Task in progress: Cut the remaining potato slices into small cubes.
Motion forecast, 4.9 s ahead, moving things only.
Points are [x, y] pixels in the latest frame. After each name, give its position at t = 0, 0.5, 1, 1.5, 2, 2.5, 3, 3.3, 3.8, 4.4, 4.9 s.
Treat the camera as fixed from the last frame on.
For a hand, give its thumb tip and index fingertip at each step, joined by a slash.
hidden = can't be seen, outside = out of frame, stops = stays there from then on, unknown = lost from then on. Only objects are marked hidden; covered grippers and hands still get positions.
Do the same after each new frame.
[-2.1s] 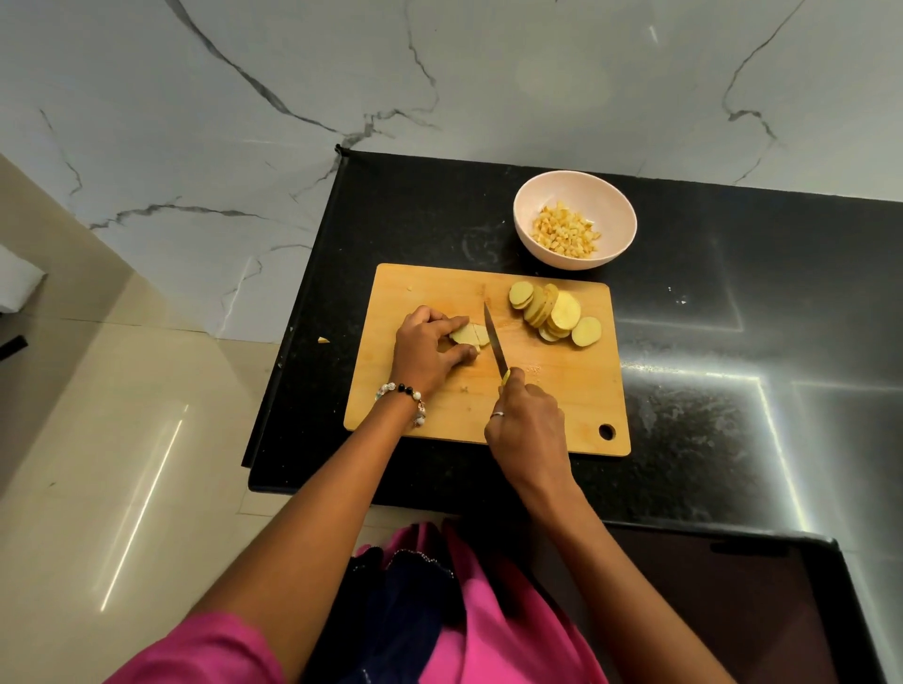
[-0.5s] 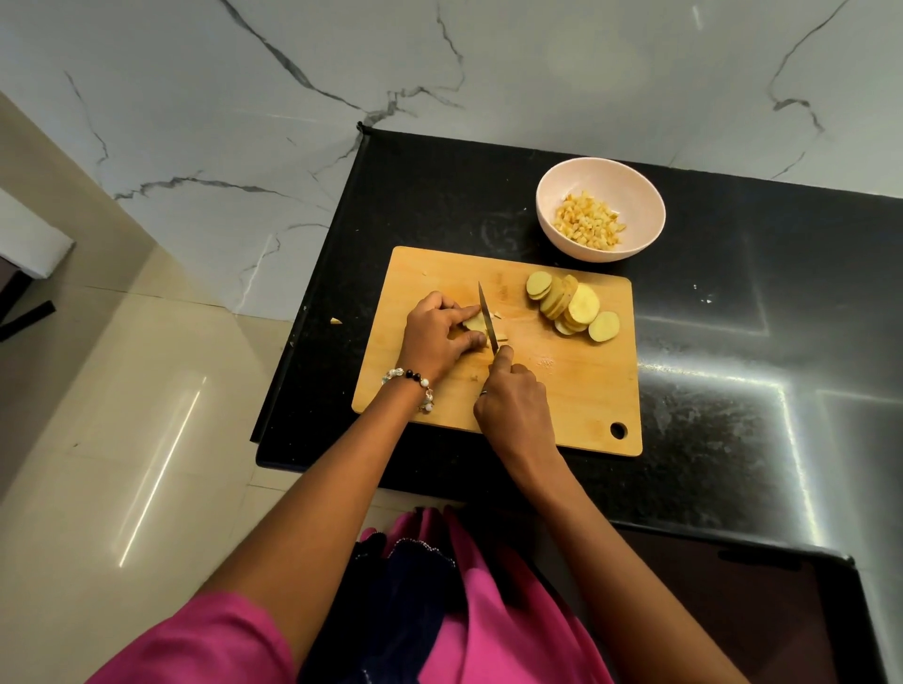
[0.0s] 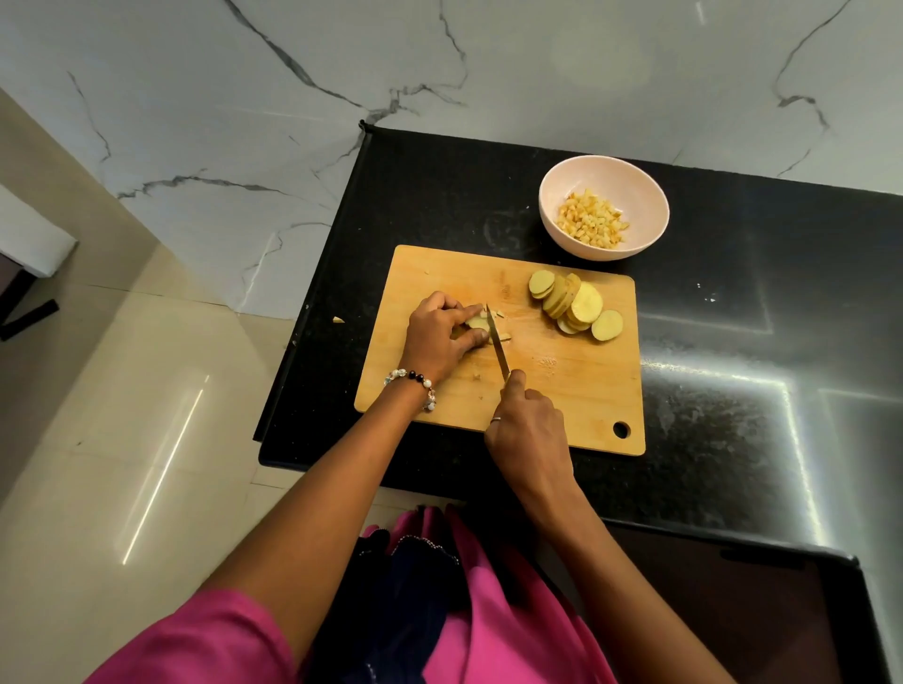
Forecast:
yellow-handled knife: [502, 360] [489, 343] [494, 360] [483, 341] [496, 352] [513, 359] [516, 309] [530, 322] [579, 311] stops
potato slice cut into strips: [485, 326] [487, 324] [488, 325] [486, 324] [486, 327] [486, 325] [499, 282] [500, 280] [504, 284] [511, 290] [511, 290]
round pale potato slice: [542, 282] [542, 282] [542, 282] [542, 282] [542, 282] [542, 282] [542, 282] [542, 282] [541, 279] [537, 284] [529, 265]
left hand: [486, 331]/[474, 302] [477, 329]/[465, 303] [477, 329]/[465, 306] [471, 322]/[461, 308] [462, 318]/[462, 306] [425, 300]/[437, 290] [430, 302]/[440, 295] [444, 290]/[445, 289] [541, 288]/[557, 252] [537, 278]/[544, 261] [526, 260]/[525, 250]
right hand: [511, 406]/[519, 358] [500, 384]/[506, 341] [504, 407]/[511, 361] [498, 378]/[503, 337] [504, 395]/[513, 355] [557, 402]/[548, 367] [550, 341]/[545, 318] [560, 359]/[558, 331] [595, 337]/[575, 343] [593, 332]/[574, 344] [586, 326]/[569, 337]

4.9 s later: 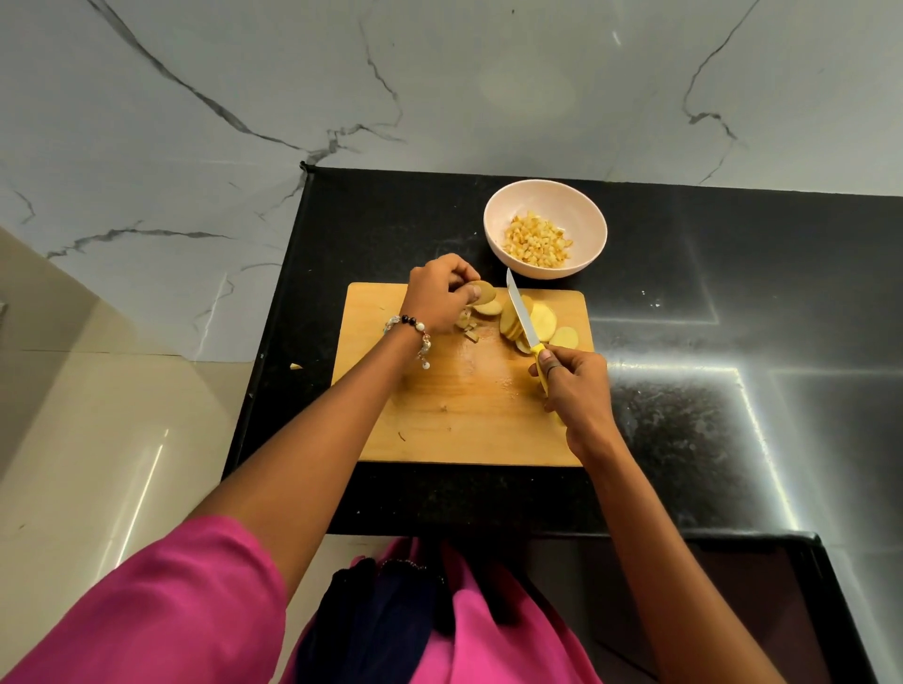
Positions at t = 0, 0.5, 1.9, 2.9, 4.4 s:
yellow-handled knife: [529, 329] [496, 334] [472, 375] [473, 395] [473, 409]
round pale potato slice: [481, 292] [441, 370] [443, 374] stops
left hand: [478, 287]/[475, 278] [428, 338]/[427, 319] [451, 380]/[443, 345] [459, 384]/[441, 347] [453, 388]/[433, 352]
right hand: [542, 346]/[527, 359] [508, 358]/[506, 343] [484, 402]/[487, 409] [484, 431]/[490, 416] [494, 452]/[495, 409]

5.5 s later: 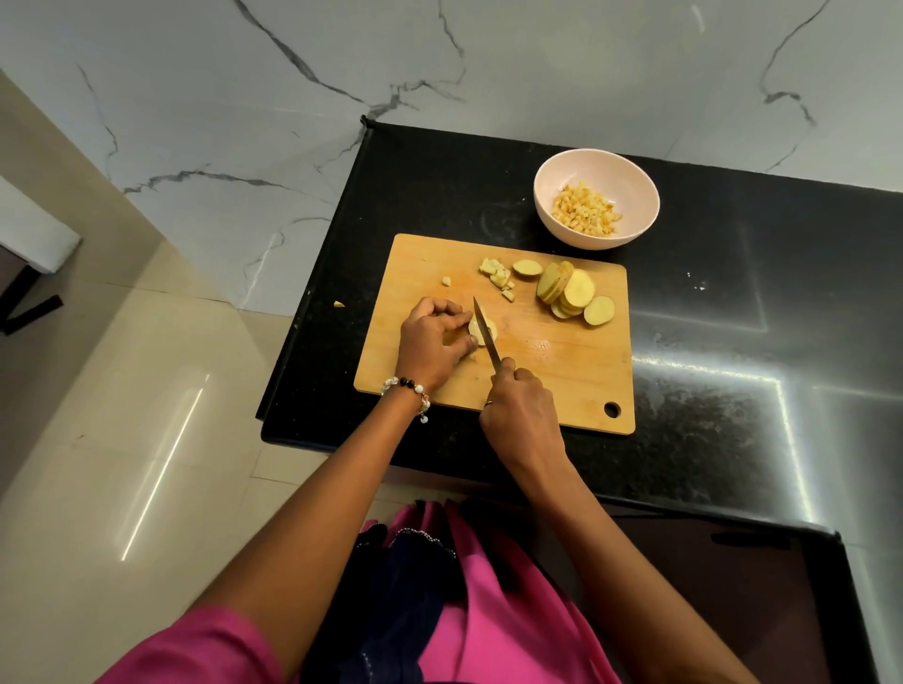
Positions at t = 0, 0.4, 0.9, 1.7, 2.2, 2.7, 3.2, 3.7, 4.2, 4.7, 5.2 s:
yellow-handled knife: [492, 351] [483, 343] [520, 346] [528, 336] [513, 331] [503, 330] [494, 334] [498, 340] [496, 358] [487, 337] [488, 353]
left hand: [474, 338]/[464, 308] [474, 336]/[464, 314] [491, 335]/[463, 289] [508, 343]/[478, 293] [480, 328]/[481, 296] [489, 329]/[474, 298] [485, 324]/[474, 300] [478, 334]/[466, 305] [474, 316]/[466, 305] [461, 317]/[455, 291] [468, 316]/[458, 278]
right hand: [504, 386]/[508, 351] [497, 381]/[496, 349] [528, 376]/[527, 369] [538, 355]/[533, 358] [526, 353]/[524, 356] [515, 356]/[520, 332] [507, 368]/[506, 347] [516, 379]/[516, 347] [512, 403]/[511, 371] [502, 376]/[503, 344] [505, 394]/[505, 359]

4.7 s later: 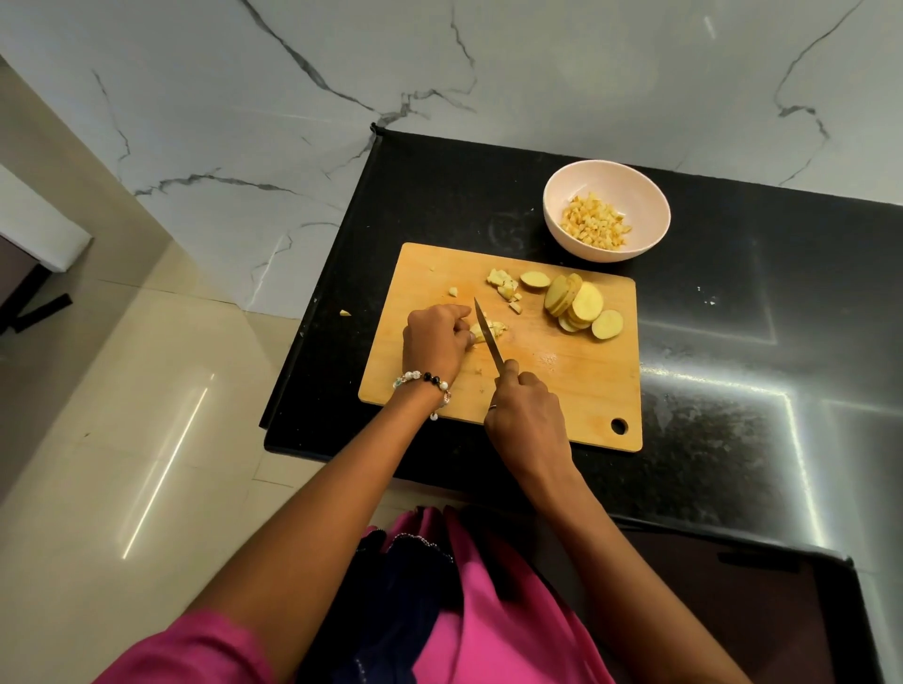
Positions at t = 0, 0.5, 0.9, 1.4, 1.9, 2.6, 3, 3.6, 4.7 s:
yellow-handled knife: [494, 350] [494, 365] [491, 354] [487, 361] [506, 372] [512, 318] [509, 331] [490, 318] [553, 300]
round pale potato slice: [485, 331] [489, 331] [487, 331] [487, 331] [486, 331] [498, 298] [495, 298] [495, 298] hidden
left hand: [468, 328]/[462, 301] [475, 327]/[465, 289] [470, 331]/[452, 281] [470, 327]/[451, 281] [440, 314]/[433, 290] [435, 305]/[439, 289] [455, 305]/[447, 274] [415, 267]/[416, 268] [461, 285]/[467, 270]
right hand: [508, 389]/[509, 357] [511, 408]/[511, 372] [506, 390]/[511, 351] [504, 394]/[501, 376] [543, 408]/[534, 378] [537, 348]/[532, 331] [528, 356]/[527, 336] [515, 337]/[509, 314] [572, 323]/[573, 302]

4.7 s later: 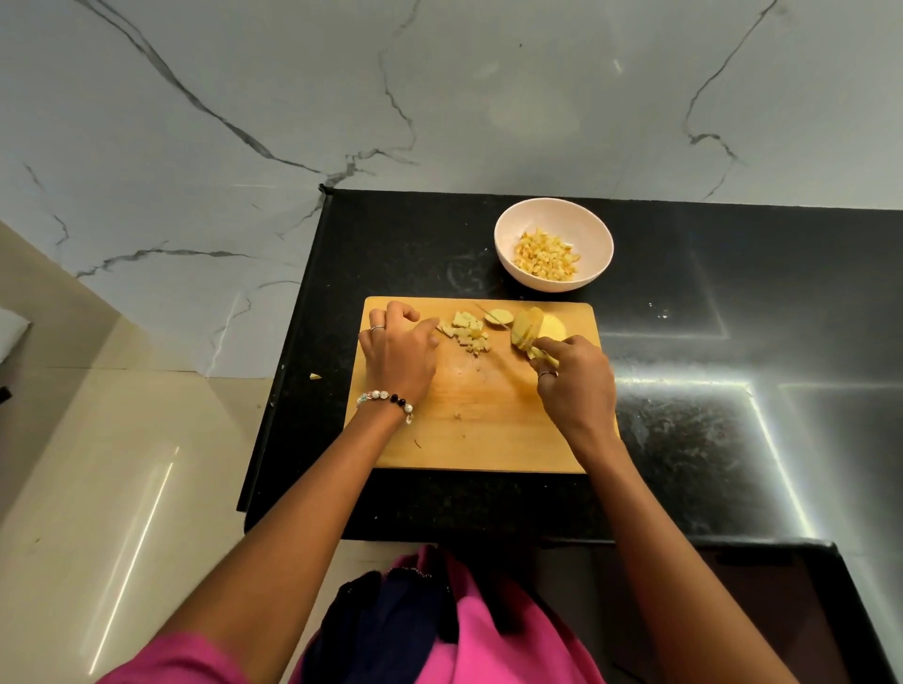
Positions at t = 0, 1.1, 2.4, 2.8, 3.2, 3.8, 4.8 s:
yellow-handled knife: [519, 337] [532, 345] [466, 406] [468, 401] [457, 394] [464, 403] [459, 402]
potato end slice with skin: [498, 317] hidden [446, 382] stops
left hand: [429, 333]/[432, 317] [474, 352]/[471, 339] [454, 385]/[439, 360] [452, 386]/[436, 359] [451, 383]/[436, 360] [443, 384]/[432, 364] [440, 385]/[429, 369]
right hand: [541, 357]/[538, 336] [541, 369]/[537, 364] [488, 464]/[484, 423] [490, 436]/[484, 400] [477, 444]/[472, 419] [482, 436]/[478, 401] [475, 431]/[470, 412]

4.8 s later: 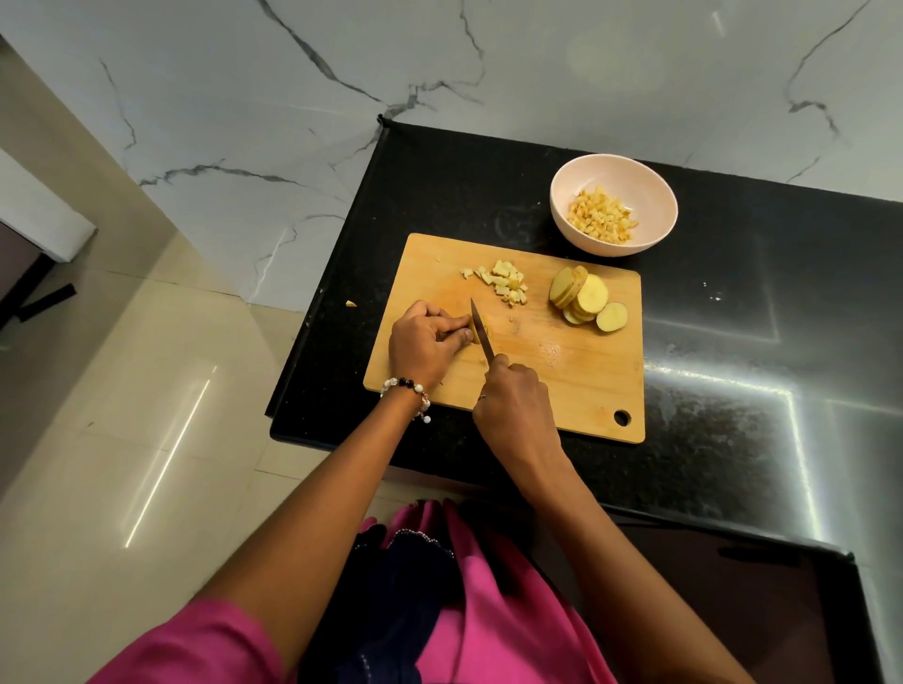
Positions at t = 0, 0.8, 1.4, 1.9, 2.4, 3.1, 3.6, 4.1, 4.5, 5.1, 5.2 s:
yellow-handled knife: [487, 348] [498, 357] [528, 342] [516, 342] [506, 339] [504, 358] [493, 333] [506, 352] [487, 334] [491, 345] [488, 342]
potato end slice with skin: [473, 333] [472, 333] [479, 325] [488, 319] stops
left hand: [470, 331]/[462, 314] [473, 330]/[460, 310] [499, 324]/[463, 308] [493, 328]/[488, 303] [490, 325]/[479, 301] [487, 323]/[477, 303] [478, 321]/[474, 303] [478, 321]/[471, 301] [472, 320]/[466, 308] stops
right hand: [498, 378]/[496, 360] [510, 384]/[507, 373] [538, 362]/[531, 364] [525, 368]/[528, 345] [515, 372]/[521, 339] [520, 398]/[519, 363] [508, 368]/[503, 350] [521, 389]/[517, 360] [503, 361]/[497, 345] [505, 388]/[506, 348] [501, 379]/[503, 345]

